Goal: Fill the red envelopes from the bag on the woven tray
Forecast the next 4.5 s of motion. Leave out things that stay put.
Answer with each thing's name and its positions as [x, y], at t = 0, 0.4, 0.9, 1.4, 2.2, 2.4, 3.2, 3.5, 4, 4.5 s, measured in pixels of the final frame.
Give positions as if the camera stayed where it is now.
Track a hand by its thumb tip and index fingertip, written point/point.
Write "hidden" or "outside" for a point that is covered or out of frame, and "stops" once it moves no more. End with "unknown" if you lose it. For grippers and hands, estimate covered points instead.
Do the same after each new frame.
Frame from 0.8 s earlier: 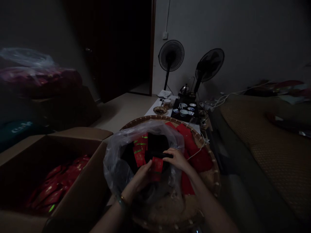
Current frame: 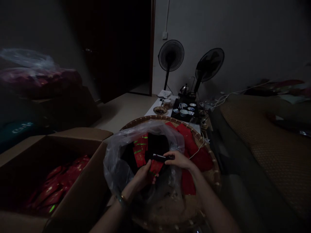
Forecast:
black corded heat sealer: [163, 157] [164, 157] [170, 164] stops
red foil packet: [155, 170] [151, 167] [149, 179] [144, 176] hidden hidden hidden hidden hidden hidden
red foil packet: hidden hidden hidden hidden [139, 156] [137, 155] [139, 170] [141, 170] [142, 170] [146, 172]
left hand: [151, 159]/[158, 169] [145, 158]/[156, 164] [147, 163]/[149, 163] [141, 169]/[146, 171] [126, 163]/[128, 157] [129, 167]/[128, 155] [136, 170]/[141, 168] [136, 172]/[141, 169] [136, 174]/[140, 172] [138, 175]/[143, 174]
right hand: [165, 162]/[163, 156] [165, 160]/[165, 153] [149, 164]/[151, 166] [145, 169]/[147, 168] [142, 162]/[143, 158] [142, 160]/[139, 159] [145, 165]/[139, 158] [145, 166]/[144, 163] [146, 172]/[145, 176] [147, 173]/[146, 172]

